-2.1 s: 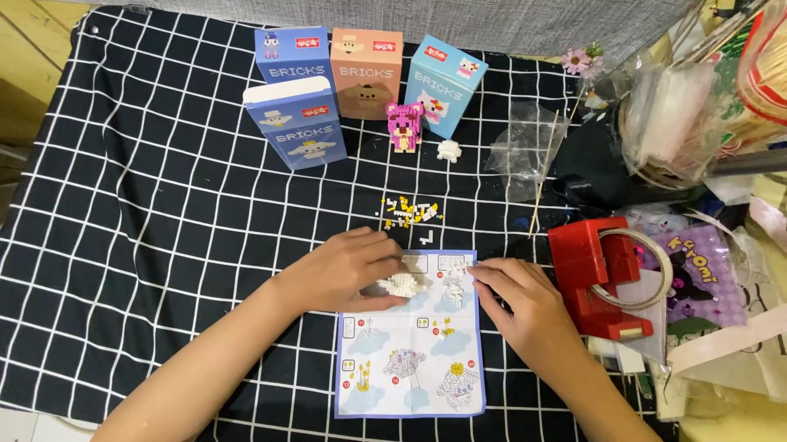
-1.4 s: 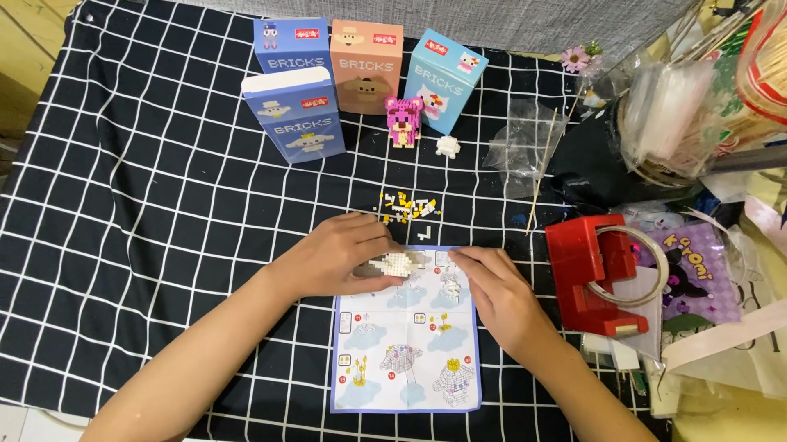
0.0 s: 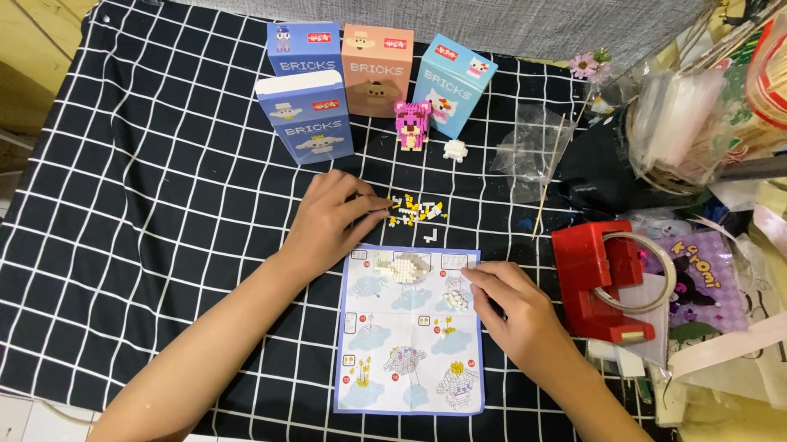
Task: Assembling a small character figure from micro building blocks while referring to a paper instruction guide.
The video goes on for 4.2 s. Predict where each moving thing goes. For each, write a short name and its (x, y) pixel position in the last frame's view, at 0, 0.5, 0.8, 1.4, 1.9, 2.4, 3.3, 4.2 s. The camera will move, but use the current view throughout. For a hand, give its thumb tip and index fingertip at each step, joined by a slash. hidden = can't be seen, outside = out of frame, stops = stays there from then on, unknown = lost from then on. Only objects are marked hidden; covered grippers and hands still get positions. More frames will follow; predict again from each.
left hand: (388, 213)/(388, 204) (396, 226)/(410, 214) (390, 223)/(404, 212) (388, 220)/(397, 209) (389, 222)/(397, 208) (387, 218)/(395, 201) (375, 224)/(401, 215) (394, 233)/(391, 225)
right hand: (474, 296)/(462, 268) (472, 262)/(459, 252) (453, 223)/(436, 214) (446, 215)/(443, 209) (473, 293)/(463, 276) (470, 291)/(457, 271) (471, 296)/(460, 274) (469, 312)/(463, 303)

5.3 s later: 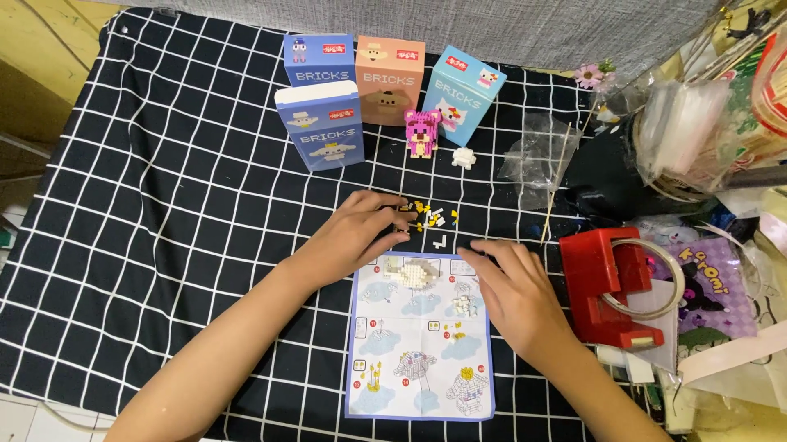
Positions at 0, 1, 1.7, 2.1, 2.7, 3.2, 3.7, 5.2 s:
left hand: (405, 241)/(407, 232) (428, 283)/(420, 289) (444, 318)/(427, 316) (448, 319)/(420, 315) (400, 242)/(403, 231) (398, 233)/(397, 213) (408, 274)/(411, 243) (418, 293)/(417, 268)
right hand: (481, 277)/(462, 250) (471, 253)/(466, 250) (455, 326)/(447, 322) (466, 321)/(459, 310) (492, 304)/(483, 279) (489, 303)/(479, 279) (489, 305)/(481, 281) (436, 316)/(428, 309)

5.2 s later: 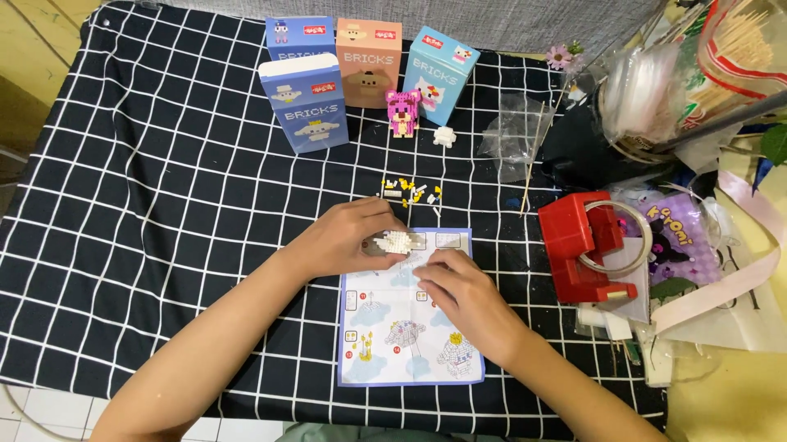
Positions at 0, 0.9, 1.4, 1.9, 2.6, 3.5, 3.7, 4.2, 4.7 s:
partly built white block figure: (393, 242) (393, 238) (388, 225) (387, 223) (387, 223) (388, 216) (389, 213) (392, 219) (396, 218)
bunch of small white bricks: hidden (421, 270) (410, 264) (407, 261) (407, 261) (407, 261) (407, 261) (410, 257) (408, 251)
left hand: (403, 259)/(402, 235) (401, 255)/(400, 230) (396, 243)/(396, 216) (395, 242)/(398, 214) (395, 242)/(396, 214) (394, 236)/(398, 191) (396, 233)/(396, 201) (397, 239)/(399, 206) (404, 236)/(401, 201)
right hand: (422, 282)/(414, 276) (432, 309)/(422, 267) (419, 278)/(410, 262) (430, 295)/(421, 281) (451, 302)/(437, 298) (462, 274)/(442, 264) (451, 289)/(430, 282) (446, 293)/(409, 273) (472, 266)/(447, 257)

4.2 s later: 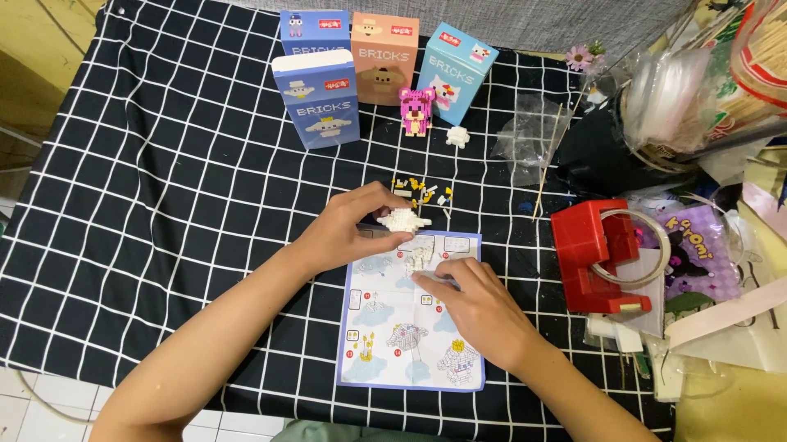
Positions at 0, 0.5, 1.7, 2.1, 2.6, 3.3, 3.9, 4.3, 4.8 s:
partly built white block figure: (403, 221) (407, 220) (431, 302) (428, 300) (426, 293) (425, 292) (425, 289) stops
left hand: (407, 241)/(411, 207) (415, 239)/(414, 203) (429, 322)/(430, 291) (425, 325)/(419, 289) (421, 315)/(419, 278) (419, 312)/(417, 281) (420, 310)/(419, 278) (411, 265)/(410, 246) (411, 267)/(397, 254)
right hand: (454, 297)/(417, 276) (482, 272)/(458, 262) (466, 369)/(470, 288) (465, 373)/(471, 286) (465, 363)/(470, 281) (468, 325)/(469, 281) (467, 312)/(461, 288) (471, 287)/(469, 253) (471, 279)/(469, 246)

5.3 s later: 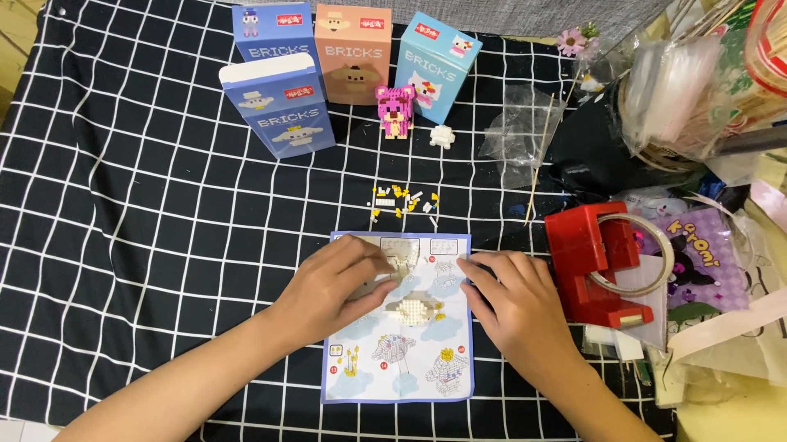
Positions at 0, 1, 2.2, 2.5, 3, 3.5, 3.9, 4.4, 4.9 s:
partly built white block figure: (412, 311) (414, 311) (413, 313) (413, 313) (413, 313) (413, 317) (411, 317) (404, 304) (391, 272)
left hand: (395, 287)/(385, 276) (400, 324)/(399, 304) (391, 288)/(381, 285) (379, 265)/(368, 270) (404, 339)/(401, 291) (409, 333)/(408, 301) (406, 332)/(407, 304) (401, 321)/(405, 287) (384, 285)/(401, 257)
right hand: (467, 288)/(461, 262) (464, 301)/(456, 284) (452, 308)/(447, 295) (430, 259)/(426, 265) (421, 268)/(422, 270) (418, 268)/(424, 269) (424, 266)/(423, 264) (437, 257)/(425, 256) (436, 261)/(424, 247)

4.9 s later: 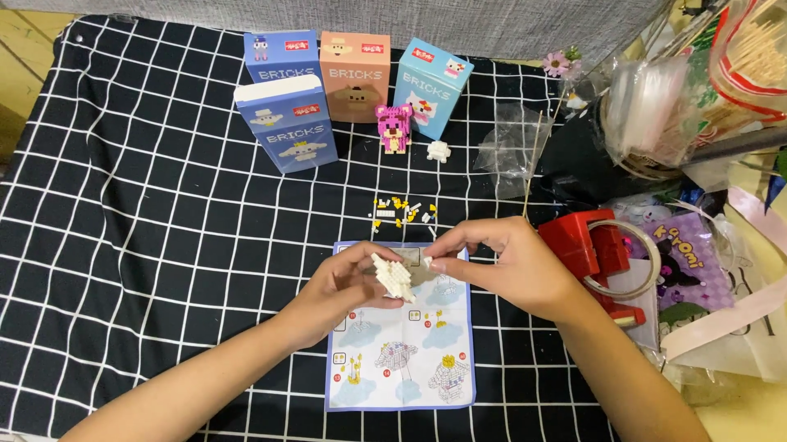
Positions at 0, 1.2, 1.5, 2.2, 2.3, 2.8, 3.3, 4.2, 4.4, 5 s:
partly built white block figure: (393, 277) (401, 279) (400, 279) (385, 282) (383, 283) (382, 290) (383, 292) (379, 283) (381, 275) (394, 278)
tiny white brick: (428, 260) (411, 266) (410, 268) hidden hidden hidden hidden hidden hidden hidden
left hand: (387, 290)/(402, 264) (400, 296)/(408, 264) (400, 297)/(406, 263) (392, 301)/(394, 260) (390, 300)/(393, 261) (386, 301)/(383, 261) (386, 304)/(380, 259) (392, 299)/(388, 268) (392, 288)/(395, 265) (408, 310)/(402, 255)
right hand: (436, 265)/(424, 252) (423, 274)/(411, 262) (424, 272)/(412, 265) (418, 279)/(400, 283) (416, 281)/(399, 290) (404, 304)/(405, 286) (412, 310)/(405, 291) (396, 302)/(389, 277) (401, 290)/(389, 267) (414, 273)/(400, 261)

